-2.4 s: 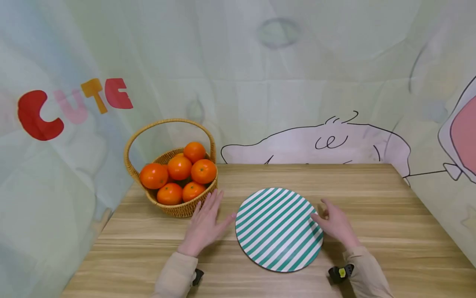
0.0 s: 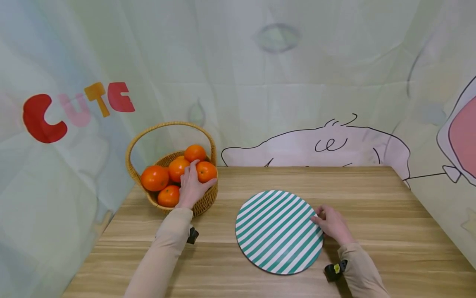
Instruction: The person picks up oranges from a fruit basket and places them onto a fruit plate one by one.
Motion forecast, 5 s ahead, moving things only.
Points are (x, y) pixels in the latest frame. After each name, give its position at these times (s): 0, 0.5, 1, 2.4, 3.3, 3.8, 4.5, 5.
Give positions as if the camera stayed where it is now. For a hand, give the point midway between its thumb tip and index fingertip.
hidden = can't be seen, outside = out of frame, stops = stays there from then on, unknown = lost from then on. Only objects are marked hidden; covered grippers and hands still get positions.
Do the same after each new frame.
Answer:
small orange: (205, 173) (210, 173) (232, 185) (255, 199) stops
left hand: (200, 169) (206, 170) (227, 181) (250, 195) (253, 194) (253, 194) (251, 194) (249, 194)

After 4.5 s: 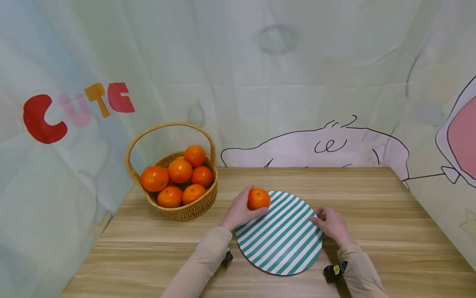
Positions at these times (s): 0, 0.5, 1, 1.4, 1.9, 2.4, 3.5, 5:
left hand: (251, 195) (248, 195) (231, 186) (210, 181) (198, 180) (192, 180) (164, 176) (164, 173)

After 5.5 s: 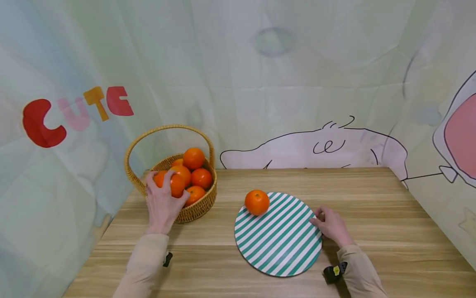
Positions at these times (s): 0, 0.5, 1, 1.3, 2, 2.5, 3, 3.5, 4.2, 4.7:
large orange: (170, 185) (202, 195) (231, 211) (241, 217) (246, 222) stops
left hand: (173, 181) (200, 189) (226, 198) (236, 203) (240, 208) stops

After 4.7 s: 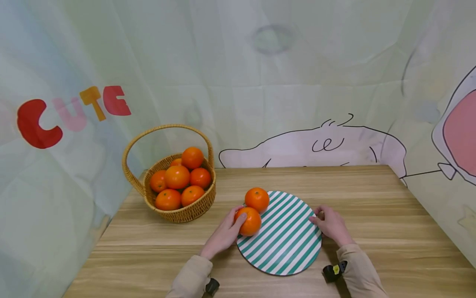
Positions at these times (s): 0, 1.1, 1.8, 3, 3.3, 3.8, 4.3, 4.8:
left hand: (237, 209) (233, 207) (213, 193) (179, 175) (173, 174) stops

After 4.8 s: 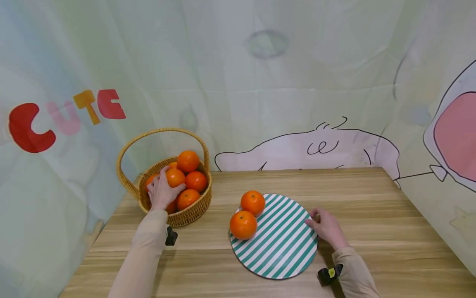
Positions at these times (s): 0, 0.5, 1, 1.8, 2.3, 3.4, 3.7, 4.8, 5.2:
large light orange: (173, 180) (174, 179) (174, 179) (180, 182) (194, 187) (232, 203) (242, 212) (269, 217) (272, 221)
left hand: (170, 174) (171, 174) (172, 175) (178, 177) (191, 183) (228, 202) (238, 212) (264, 219) (267, 223)

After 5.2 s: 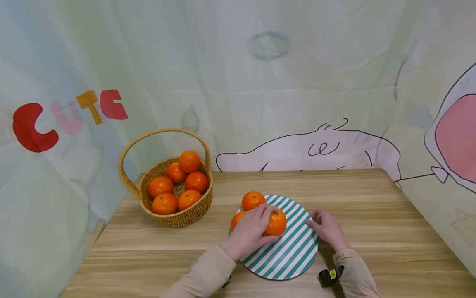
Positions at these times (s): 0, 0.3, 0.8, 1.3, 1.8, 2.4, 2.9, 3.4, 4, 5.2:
left hand: (268, 223) (269, 225) (267, 225) (267, 222) (266, 222) (265, 223) (266, 222) (266, 222) (257, 207) (204, 186)

